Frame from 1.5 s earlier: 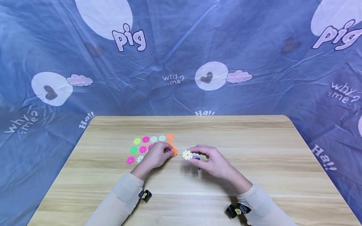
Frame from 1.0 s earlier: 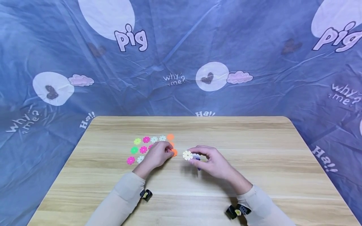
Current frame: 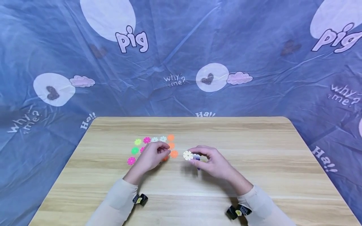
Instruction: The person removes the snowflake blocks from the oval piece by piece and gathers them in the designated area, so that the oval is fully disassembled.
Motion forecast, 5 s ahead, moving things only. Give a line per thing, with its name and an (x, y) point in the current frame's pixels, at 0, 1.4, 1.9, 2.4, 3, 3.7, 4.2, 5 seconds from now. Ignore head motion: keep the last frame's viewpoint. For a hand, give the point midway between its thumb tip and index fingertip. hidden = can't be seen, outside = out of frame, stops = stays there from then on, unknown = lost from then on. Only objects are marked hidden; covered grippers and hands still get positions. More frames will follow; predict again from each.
white snowflake block: (188, 155) (188, 153) (188, 154) (186, 154) (183, 155) (182, 156) (181, 152) (179, 147)
left hand: (173, 152) (181, 155) (186, 156) (189, 159) (187, 159) (188, 159) (186, 155) (181, 149)

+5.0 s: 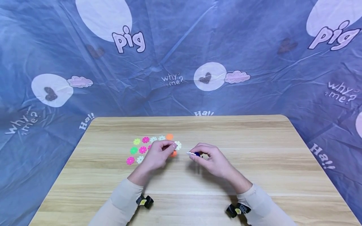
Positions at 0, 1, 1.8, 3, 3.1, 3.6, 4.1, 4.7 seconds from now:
left hand: (179, 148) (181, 145) (179, 144) (182, 151) (183, 152) (188, 158) (186, 158) (185, 156)

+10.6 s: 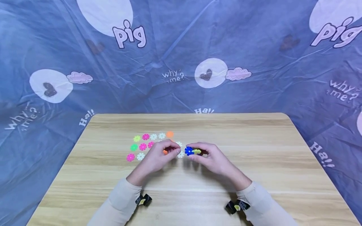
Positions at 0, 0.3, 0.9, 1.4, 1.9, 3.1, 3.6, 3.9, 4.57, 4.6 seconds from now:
blue snowflake block: (189, 151) (189, 150) (187, 150) (184, 148) (183, 148) (181, 146) (182, 143) (184, 142) stops
yellow snowflake block: (196, 151) (196, 151) (195, 151) (192, 148) stops
left hand: (184, 152) (185, 152) (187, 153) (183, 151) (186, 152) (187, 150) (185, 146) (186, 143) stops
right hand: (191, 154) (191, 153) (189, 153) (196, 150) (195, 150) (194, 149) (197, 148) stops

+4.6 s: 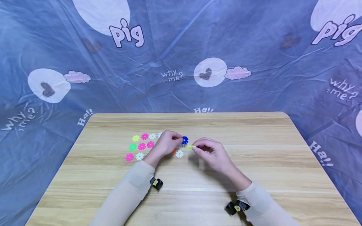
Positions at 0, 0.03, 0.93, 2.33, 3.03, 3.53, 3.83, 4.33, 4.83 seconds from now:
left hand: (186, 141) (187, 141) (184, 137) (184, 143) (190, 151) (188, 150) (188, 150) (191, 151) (191, 153)

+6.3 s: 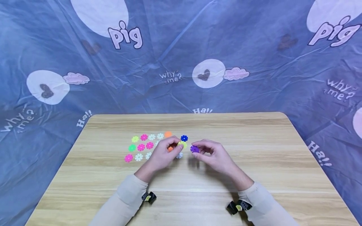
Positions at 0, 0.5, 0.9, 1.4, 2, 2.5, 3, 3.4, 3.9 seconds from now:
purple snowflake block: (195, 149) (195, 149) (196, 149) (197, 149) (196, 150) (197, 149) (198, 146) (198, 144) (197, 142)
left hand: (186, 148) (186, 147) (188, 147) (189, 148) (188, 146) (185, 144) (182, 144) (178, 142) (174, 143)
right hand: (196, 152) (196, 152) (198, 151) (199, 152) (198, 152) (199, 151) (200, 147) (201, 144) (201, 141)

